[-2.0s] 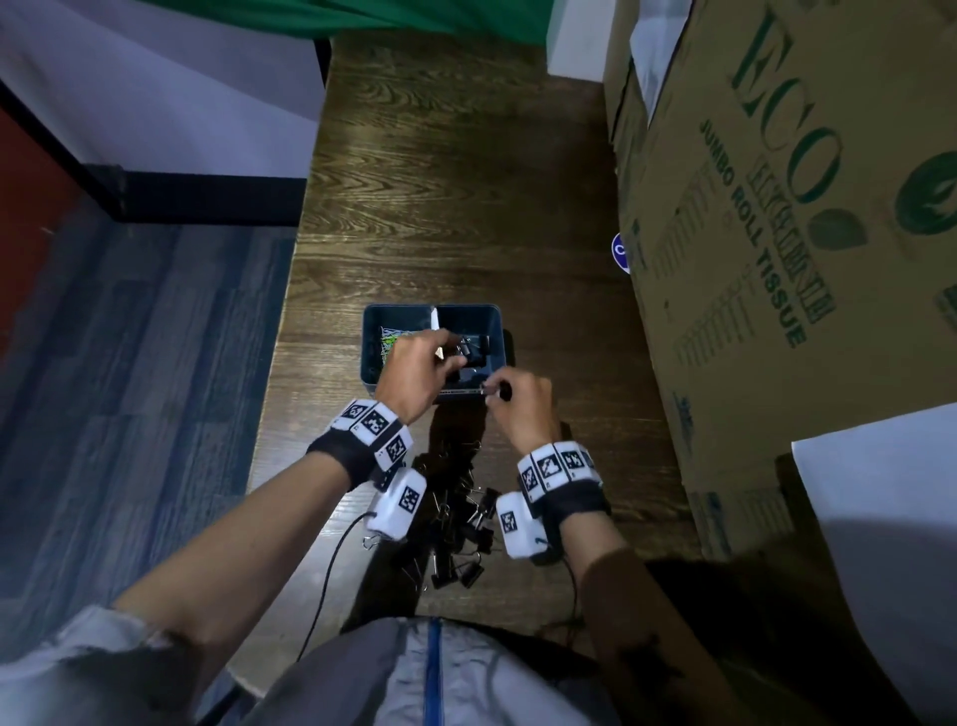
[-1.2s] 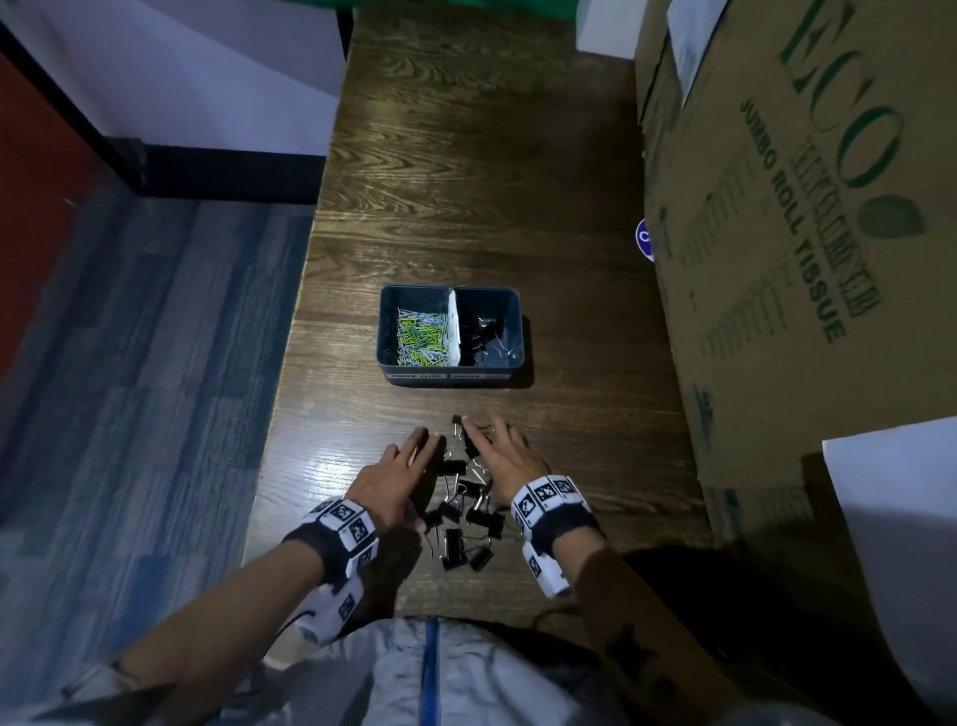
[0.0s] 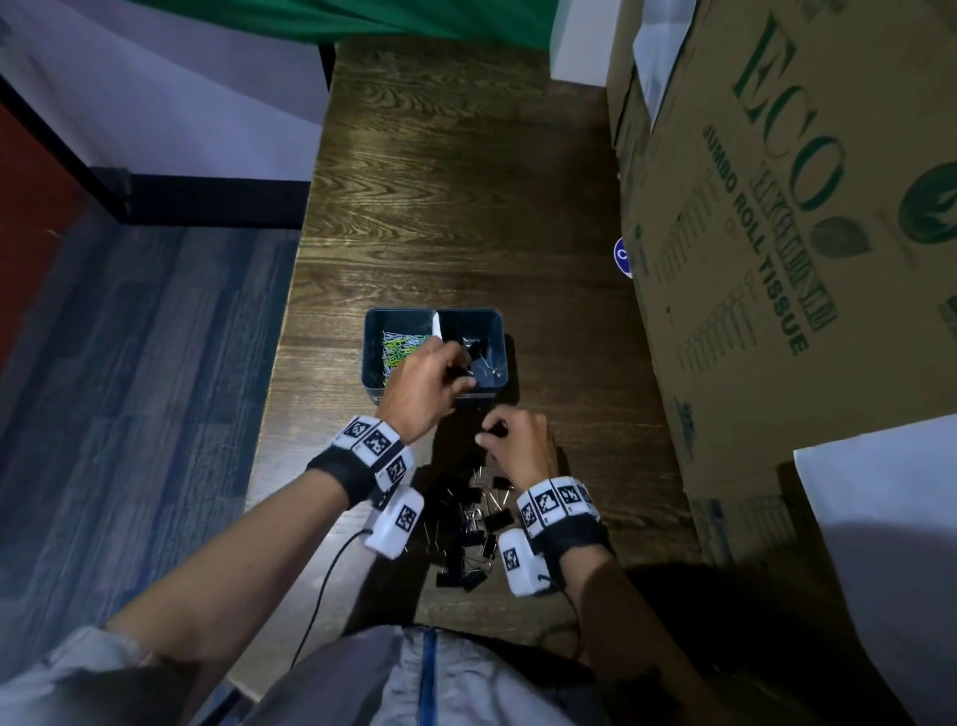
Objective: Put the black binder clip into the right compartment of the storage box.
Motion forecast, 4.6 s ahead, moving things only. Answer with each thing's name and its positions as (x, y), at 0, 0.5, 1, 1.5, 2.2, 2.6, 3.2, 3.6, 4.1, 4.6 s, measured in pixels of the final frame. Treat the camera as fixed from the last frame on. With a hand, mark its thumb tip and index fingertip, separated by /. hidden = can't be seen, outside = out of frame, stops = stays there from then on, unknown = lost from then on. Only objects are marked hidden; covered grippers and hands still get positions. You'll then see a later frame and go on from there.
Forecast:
black binder clip: hidden (497, 520) (484, 518) (499, 507) (509, 389) hidden hidden hidden hidden hidden
black binder clip: hidden hidden hidden hidden hidden hidden (454, 488) (455, 479) (479, 349) hidden
black binder clip: hidden hidden hidden hidden hidden hidden (486, 520) (502, 510) (515, 433) (489, 370)
left hand: (473, 382)/(466, 365) (418, 532)/(408, 468) (413, 528)/(425, 480) (428, 491)/(416, 463) (444, 494)/(430, 453) (451, 584)/(460, 478) (456, 533)/(467, 499) (452, 496)/(453, 486) (471, 350)/(472, 342) (463, 474)/(461, 425)
right hand: (479, 435)/(483, 424) (492, 437)/(490, 407) (480, 550)/(481, 484) (476, 515)/(489, 498) (490, 398)/(504, 374) (496, 587)/(487, 494) (492, 525)/(477, 512) (493, 514)/(491, 504) (499, 433)/(500, 428) (496, 379)/(495, 375)

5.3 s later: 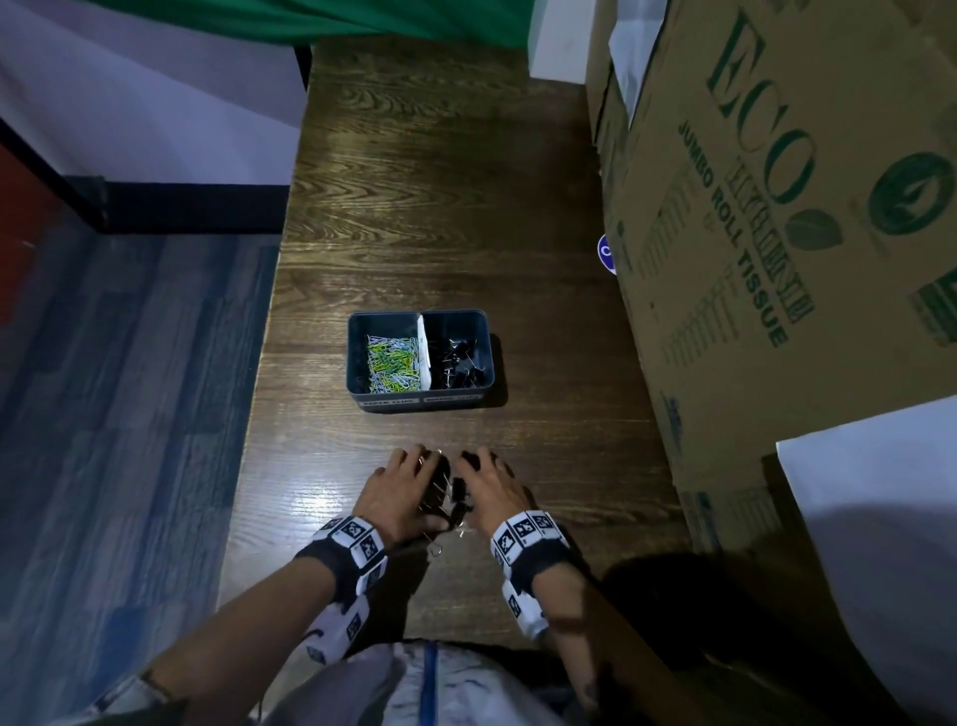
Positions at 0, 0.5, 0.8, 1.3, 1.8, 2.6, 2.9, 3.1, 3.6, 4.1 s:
black binder clip: (459, 488) (482, 488) (488, 449) (488, 349) hidden hidden hidden hidden hidden hidden
black binder clip: (435, 491) (442, 491) (442, 494) (439, 494) (452, 378) hidden hidden hidden hidden hidden
black binder clip: hidden hidden hidden (449, 467) (445, 473) (440, 480) (430, 485) (442, 469) (426, 389) hidden
black binder clip: hidden hidden hidden hidden hidden hidden (477, 490) (496, 491) (496, 383) hidden
left hand: (445, 526)/(441, 449) (434, 508)/(437, 475) (434, 515)/(432, 479) (435, 501)/(431, 488) (465, 388)/(457, 379) (432, 513)/(443, 469) (430, 501)/(430, 489) (436, 478)/(436, 467) (433, 397)/(434, 391) (420, 547)/(409, 482)
right hand: (472, 522)/(453, 461) (476, 508)/(473, 478) (484, 453)/(479, 448) (478, 356)/(484, 340) (473, 510)/(477, 439) (472, 507)/(455, 473) (479, 492)/(476, 489) (489, 497)/(488, 495) (484, 392)/(483, 381) (469, 511)/(460, 452)

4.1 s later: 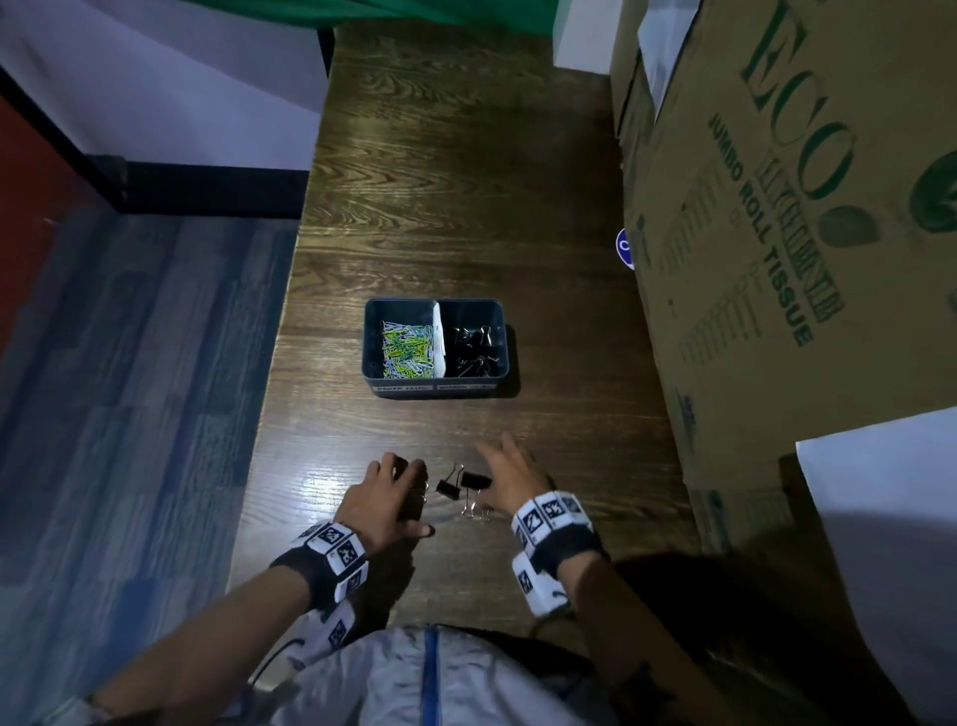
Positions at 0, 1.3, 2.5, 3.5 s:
black binder clip: (410, 473) (451, 351) hidden hidden
black binder clip: (474, 482) (496, 420) hidden hidden
black binder clip: hidden (491, 516) (492, 516) (501, 342)
left hand: (429, 533)/(419, 468) (460, 354)/(459, 344) (403, 516)/(404, 508) (455, 517)/(478, 468)
right hand: (479, 500)/(471, 441) (487, 431)/(496, 424) (491, 520)/(487, 510) (499, 359)/(502, 339)

